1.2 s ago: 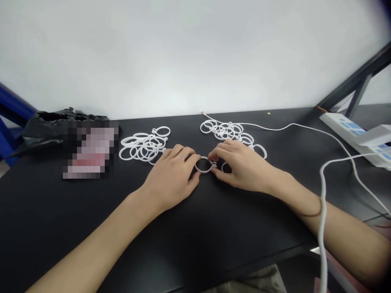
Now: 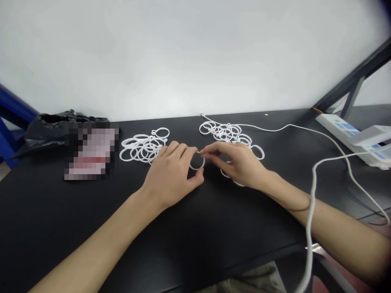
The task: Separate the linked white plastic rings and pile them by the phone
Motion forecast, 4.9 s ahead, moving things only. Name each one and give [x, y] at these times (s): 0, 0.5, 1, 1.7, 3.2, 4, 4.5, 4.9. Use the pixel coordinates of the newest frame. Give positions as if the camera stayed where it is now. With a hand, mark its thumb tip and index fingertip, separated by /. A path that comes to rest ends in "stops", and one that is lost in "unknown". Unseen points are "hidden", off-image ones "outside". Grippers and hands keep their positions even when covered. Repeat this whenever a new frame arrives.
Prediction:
white plastic ring: [161, 133] [165, 133] [204, 144] [202, 154] hidden hidden hidden hidden
white plastic ring: [226, 172] [226, 172] [226, 172] [226, 172] [226, 172] [226, 172] [219, 168] [209, 166]
left hand: [199, 165]/[198, 154] [147, 139]/[142, 136] [204, 153]/[201, 141] [200, 159]/[204, 143] [154, 143]/[149, 130] [159, 141]/[148, 128] [198, 168]/[203, 156] [207, 174]/[203, 175]
right hand: [210, 157]/[203, 153] [171, 136]/[172, 135] [203, 161]/[201, 163] [210, 156]/[203, 154] [212, 146]/[208, 143] [217, 158]/[227, 158] [216, 161]/[217, 162] [209, 153]/[208, 156]

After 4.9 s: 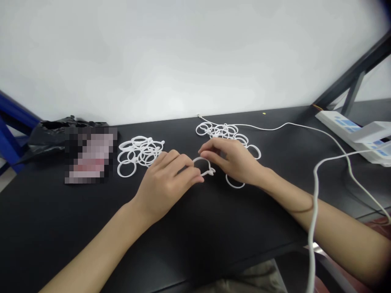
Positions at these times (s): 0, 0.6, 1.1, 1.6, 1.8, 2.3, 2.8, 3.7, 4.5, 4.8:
white plastic ring: [202, 167] [193, 165] [191, 168] hidden hidden hidden hidden hidden hidden hidden
white plastic ring: [235, 180] [235, 180] [235, 180] [235, 180] [235, 180] [235, 181] [188, 171] [195, 177] hidden hidden
white plastic ring: [254, 151] [254, 151] [254, 151] [254, 151] [254, 151] [254, 151] [254, 151] [254, 151] [254, 152] [239, 157]
left hand: [200, 175]/[196, 176] [204, 173]/[194, 166] [197, 171]/[195, 159] [144, 147]/[129, 141] [143, 148]/[125, 144] [160, 148]/[152, 141] [195, 179]/[191, 159] [209, 194]/[198, 168] [147, 146]/[134, 133] [148, 147]/[133, 138]
right hand: [202, 154]/[202, 157] [199, 161]/[194, 162] [196, 166]/[190, 164] [205, 152]/[202, 150] [224, 149]/[221, 147] [246, 182]/[238, 174] [202, 172]/[199, 166] [202, 175]/[200, 178] [235, 143]/[249, 143] [241, 148]/[245, 150]

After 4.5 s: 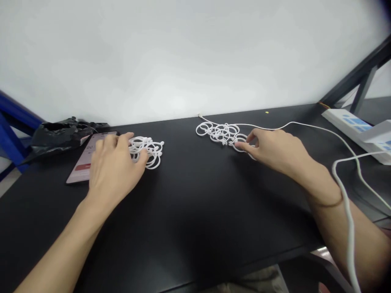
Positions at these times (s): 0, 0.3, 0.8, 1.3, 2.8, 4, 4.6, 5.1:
white plastic ring: [255, 153] [239, 158] [202, 170] [196, 171] hidden hidden hidden hidden
white plastic ring: hidden hidden hidden hidden hidden [194, 180] [196, 178] [168, 154]
left hand: [145, 147]/[132, 134] [146, 148]/[131, 138] [194, 175]/[198, 159] [199, 182]/[195, 182] [154, 158]/[152, 143] [207, 194]/[202, 168] [203, 185]/[201, 169] [175, 158]/[171, 144]
right hand: [236, 143]/[250, 143] [242, 149]/[246, 150] [211, 166]/[208, 165] [204, 166]/[200, 161] [229, 143]/[229, 142] [200, 179]/[200, 182] [203, 174]/[199, 178] [216, 144]/[218, 135]

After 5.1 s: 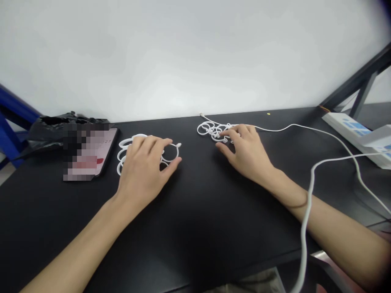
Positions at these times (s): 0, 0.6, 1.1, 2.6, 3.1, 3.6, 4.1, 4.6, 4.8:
white plastic ring: hidden [204, 152] [194, 167] hidden hidden hidden hidden hidden hidden
white plastic ring: hidden hidden [207, 148] [210, 150] [197, 158] [194, 158] [198, 172] [199, 177] [198, 178]
left hand: [177, 157]/[173, 143] [182, 161]/[180, 144] [198, 175]/[196, 154] [151, 160]/[154, 147] [183, 166]/[182, 148] [187, 163]/[184, 165] [202, 183]/[197, 185] [205, 184]/[199, 163] [204, 183]/[200, 168]
right hand: [218, 144]/[221, 135] [214, 155]/[211, 153] [208, 168]/[202, 164] [213, 156]/[212, 156] [207, 168]/[204, 167] [209, 159]/[203, 158] [202, 172]/[200, 171] [206, 170]/[205, 175] [202, 177]/[201, 177]

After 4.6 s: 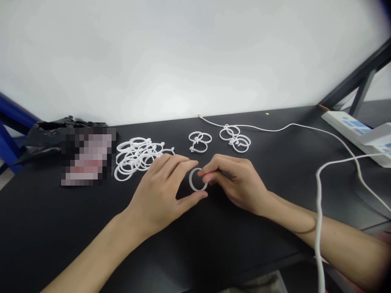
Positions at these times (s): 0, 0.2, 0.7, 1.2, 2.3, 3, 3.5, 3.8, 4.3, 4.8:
white plastic ring: [196, 137] [196, 137] [194, 144] [191, 152] [197, 182] hidden hidden hidden hidden hidden
white plastic ring: [200, 146] [200, 146] [200, 146] [200, 146] [200, 146] [204, 151] [195, 164] [192, 160] [193, 167] [195, 177]
white plastic ring: [205, 138] [205, 138] [205, 138] [205, 138] [205, 138] [205, 138] [195, 158] stops
left hand: [203, 188]/[196, 166] [202, 186]/[198, 171] [157, 152]/[152, 137] [185, 169]/[185, 147] [210, 191]/[200, 172] [153, 154]/[149, 143] [187, 169]/[190, 161] [187, 167]/[187, 170] [202, 181]/[195, 182] [202, 182]/[197, 166]
right hand: [204, 173]/[202, 179] [200, 180]/[199, 180] [205, 141]/[189, 141] [205, 158]/[196, 154] [202, 177]/[203, 185] [206, 155]/[205, 155] [204, 159]/[201, 161] [206, 159]/[195, 156] [197, 178]/[193, 168] [201, 172]/[197, 175]

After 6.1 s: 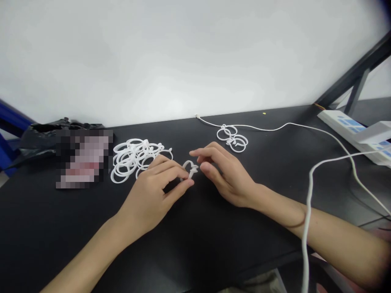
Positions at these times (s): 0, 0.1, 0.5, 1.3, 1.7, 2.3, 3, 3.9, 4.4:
white plastic ring: [189, 169] [192, 172] [191, 177] hidden hidden hidden hidden hidden hidden
left hand: [189, 178]/[188, 183] [194, 181]/[191, 186] [197, 184]/[186, 172] [150, 151]/[140, 142] [150, 151]/[138, 140] [191, 177]/[194, 166] [195, 181]/[190, 185] [152, 154]/[140, 135] [180, 168]/[175, 146]
right hand: [200, 167]/[191, 156] [193, 179]/[188, 166] [197, 174]/[192, 177] [227, 142]/[231, 137] [230, 140]/[230, 140] [201, 169]/[198, 165] [195, 173]/[193, 168] [197, 172]/[197, 177] [196, 173]/[196, 172]

